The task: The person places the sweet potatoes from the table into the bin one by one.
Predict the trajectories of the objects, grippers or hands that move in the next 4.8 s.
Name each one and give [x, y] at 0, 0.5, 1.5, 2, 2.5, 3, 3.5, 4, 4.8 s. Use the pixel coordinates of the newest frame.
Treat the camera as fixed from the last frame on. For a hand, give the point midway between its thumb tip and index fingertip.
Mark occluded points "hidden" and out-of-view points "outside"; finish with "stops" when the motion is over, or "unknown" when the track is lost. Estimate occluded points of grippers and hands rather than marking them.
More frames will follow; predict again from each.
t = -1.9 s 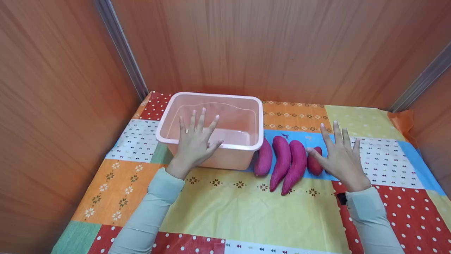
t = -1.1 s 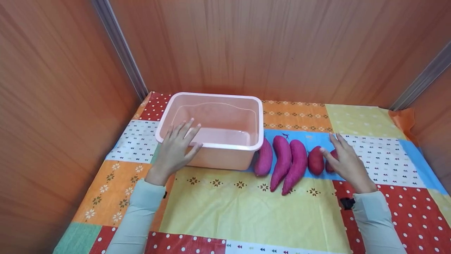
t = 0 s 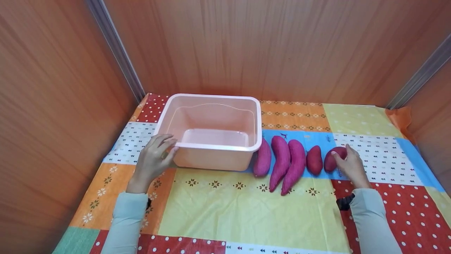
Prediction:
plump dark red sweet potato: [334, 159] [334, 159] [335, 158] [335, 158] [335, 158] [334, 159] [334, 154] [323, 147] [309, 133]
right hand: [337, 148] [340, 150] [334, 151] [334, 151] [334, 151] [333, 152] [334, 147] [321, 139] [306, 126]

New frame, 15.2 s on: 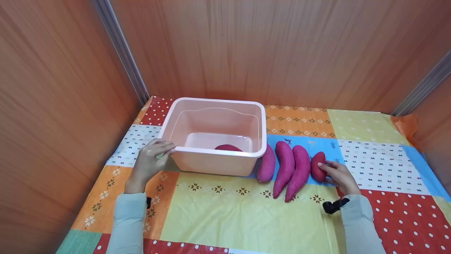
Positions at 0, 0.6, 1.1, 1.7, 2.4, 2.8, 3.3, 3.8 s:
small tapered red sweet potato: [319, 167] [318, 167] [319, 167] [319, 159] [311, 144] [304, 139] [297, 134] [290, 127]
right hand: [319, 162] [317, 162] [317, 163] [318, 155] [310, 140] [302, 135] [295, 130] [289, 124]

